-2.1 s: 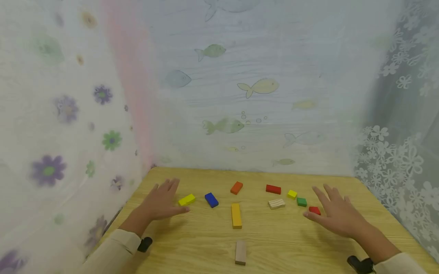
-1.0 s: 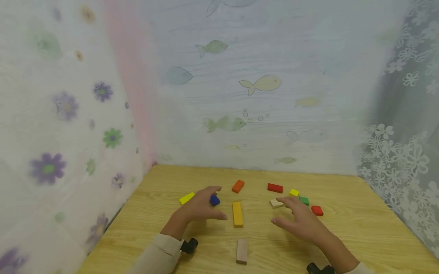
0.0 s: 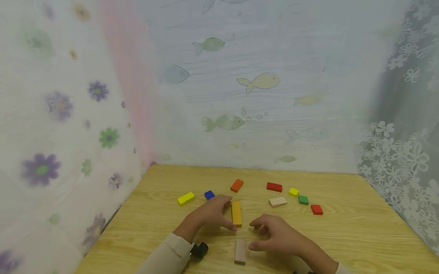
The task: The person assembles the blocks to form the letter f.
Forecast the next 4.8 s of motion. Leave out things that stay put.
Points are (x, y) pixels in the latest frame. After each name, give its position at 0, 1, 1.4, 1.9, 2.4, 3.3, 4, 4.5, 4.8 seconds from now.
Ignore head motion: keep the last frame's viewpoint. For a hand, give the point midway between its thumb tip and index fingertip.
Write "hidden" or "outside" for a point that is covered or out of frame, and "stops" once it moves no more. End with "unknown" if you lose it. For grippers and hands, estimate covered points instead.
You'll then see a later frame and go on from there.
right hand: (248, 234) (241, 249) (240, 251) (239, 252) (240, 251) (239, 247) stops

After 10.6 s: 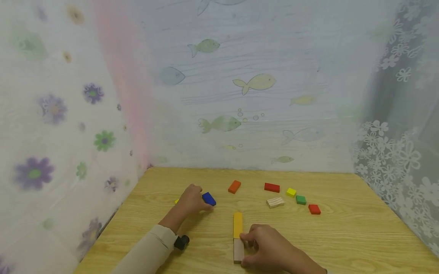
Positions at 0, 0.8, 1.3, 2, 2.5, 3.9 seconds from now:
blue block: (209, 199) (209, 200) (216, 199) (226, 197) (234, 201) (238, 205)
left hand: (207, 200) (208, 204) (213, 203) (225, 200) (232, 202) (235, 205)

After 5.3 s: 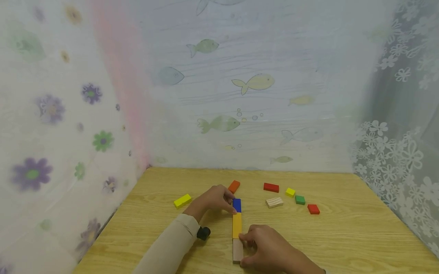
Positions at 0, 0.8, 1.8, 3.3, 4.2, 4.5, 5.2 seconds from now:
right hand: (236, 249) (236, 250) (236, 250) (236, 251) (238, 248) (246, 230) (262, 191)

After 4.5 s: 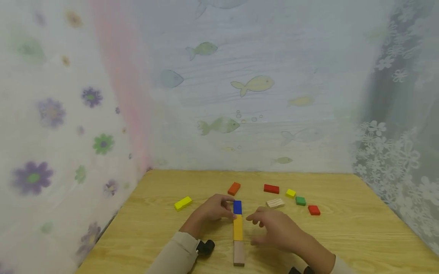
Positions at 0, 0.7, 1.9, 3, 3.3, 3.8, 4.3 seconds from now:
striped light wooden block: (275, 203) (275, 203) (275, 203) (273, 202) (272, 201) (274, 194) (268, 191)
right hand: (246, 232) (262, 192) (269, 201) (271, 202) (270, 201) (270, 193) (265, 190)

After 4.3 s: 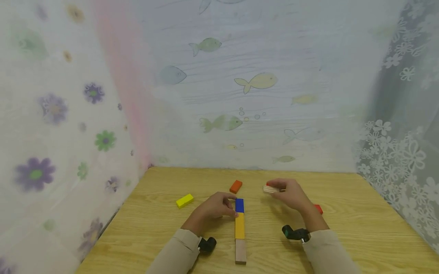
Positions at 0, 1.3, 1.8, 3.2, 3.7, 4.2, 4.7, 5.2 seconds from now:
striped light wooden block: (271, 190) (256, 199) (254, 202) stops
right hand: (267, 188) (252, 197) (250, 200) stops

